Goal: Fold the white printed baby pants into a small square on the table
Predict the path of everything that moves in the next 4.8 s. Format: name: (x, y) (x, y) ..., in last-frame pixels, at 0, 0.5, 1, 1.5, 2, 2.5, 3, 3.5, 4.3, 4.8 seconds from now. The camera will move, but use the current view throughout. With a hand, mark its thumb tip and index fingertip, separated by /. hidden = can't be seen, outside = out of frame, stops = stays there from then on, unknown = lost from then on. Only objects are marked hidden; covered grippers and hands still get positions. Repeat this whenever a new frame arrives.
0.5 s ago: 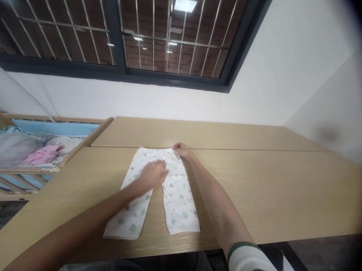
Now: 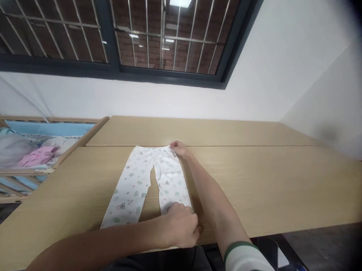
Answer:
white printed baby pants: (152, 181) (151, 181) (137, 183) (134, 189) (131, 190) (131, 190) (131, 190) (131, 190) (156, 198) (158, 172)
left hand: (202, 228)/(190, 228) (191, 226)/(182, 237) (143, 223)/(143, 243) (109, 225)/(102, 250) (120, 242)/(116, 233) (126, 246)/(127, 228) (126, 247)/(129, 227) (147, 246)/(154, 231) (136, 241)/(145, 236) (149, 156)/(150, 156)
right hand: (168, 147)/(172, 145) (170, 147)/(172, 144) (151, 138)/(154, 134) (139, 144)/(138, 141) (105, 173)/(108, 164) (116, 199)/(111, 184) (134, 155)/(134, 146) (155, 160)/(151, 152) (167, 234)/(161, 229) (165, 153)/(164, 151)

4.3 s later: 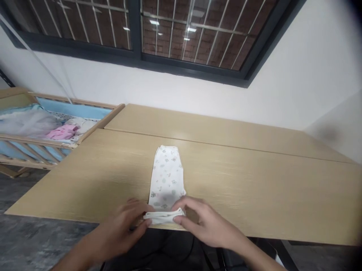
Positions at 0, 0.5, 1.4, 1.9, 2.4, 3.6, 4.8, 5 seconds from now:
white printed baby pants: (167, 184) (168, 163) (169, 164) (169, 164) (169, 162) (170, 149) (170, 150) (166, 156)
left hand: (147, 217)/(155, 215) (162, 146)/(163, 147) (171, 198)/(166, 179) (162, 188)/(165, 178) (157, 172)/(159, 174) (171, 154)/(169, 142) (160, 152)/(162, 149) (159, 159)/(157, 149)
right hand: (176, 217)/(171, 211) (177, 145)/(176, 143) (159, 167)/(153, 157) (164, 150)/(163, 139) (177, 182)/(173, 163) (173, 153)/(172, 141) (177, 152)/(176, 145) (172, 147)/(176, 137)

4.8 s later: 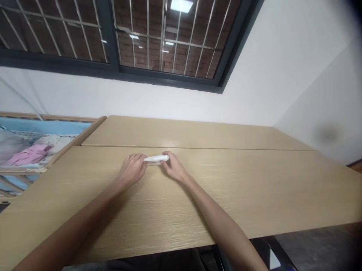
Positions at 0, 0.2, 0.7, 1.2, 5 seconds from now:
white printed baby pants: (156, 159) (152, 166) (151, 174) (150, 174) (115, 212)
left hand: (145, 162)/(148, 159) (144, 170)/(142, 160) (155, 196)/(151, 181) (157, 199)/(155, 183) unknown
right hand: (163, 160)/(162, 153) (157, 156)/(161, 145) (144, 164)/(140, 156) (151, 175)/(144, 165) (141, 175)/(148, 169)

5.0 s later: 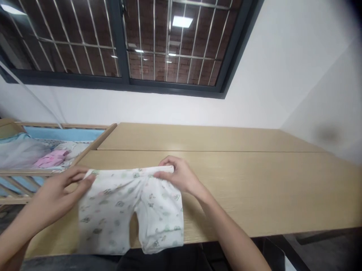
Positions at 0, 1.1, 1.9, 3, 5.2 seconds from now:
white printed baby pants: (133, 205) (161, 185) (162, 183) (151, 184) (147, 191)
right hand: (154, 173)/(159, 168) (176, 152)/(177, 152) (176, 153)/(179, 151) (159, 144)/(162, 141) (147, 156)/(144, 150)

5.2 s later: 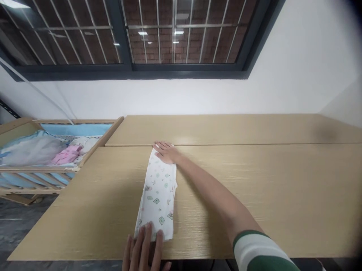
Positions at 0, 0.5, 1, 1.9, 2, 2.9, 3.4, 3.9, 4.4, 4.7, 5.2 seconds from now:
white printed baby pants: (158, 192) (158, 192) (175, 206) (177, 179) (175, 178) (175, 178) (175, 172) (172, 165) (172, 162) (174, 164) (174, 164)
right hand: (156, 153)/(153, 146) (173, 186)/(170, 182) (194, 260)/(180, 264) (173, 164)/(170, 154) (166, 183)/(158, 170) (168, 163)/(165, 153) (186, 192)/(179, 178) (181, 160)/(182, 160) (176, 167)/(174, 153) (174, 171)/(173, 157) (178, 174)/(177, 158)

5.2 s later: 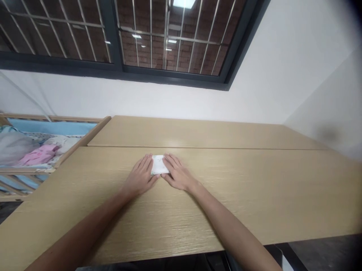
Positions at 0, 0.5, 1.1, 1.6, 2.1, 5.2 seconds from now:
white printed baby pants: (159, 164) (161, 158) (156, 167) (154, 164) (154, 164) (143, 217)
left hand: (158, 175)/(154, 160) (151, 165)/(153, 163) (148, 171)/(147, 166) (163, 185)/(159, 180) (157, 174)/(153, 171) (104, 174)/(98, 172)
right hand: (163, 174)/(163, 158) (168, 159)/(165, 151) (157, 155)/(159, 150) (148, 175)/(139, 170) (157, 159)/(153, 150) (174, 166)/(173, 168)

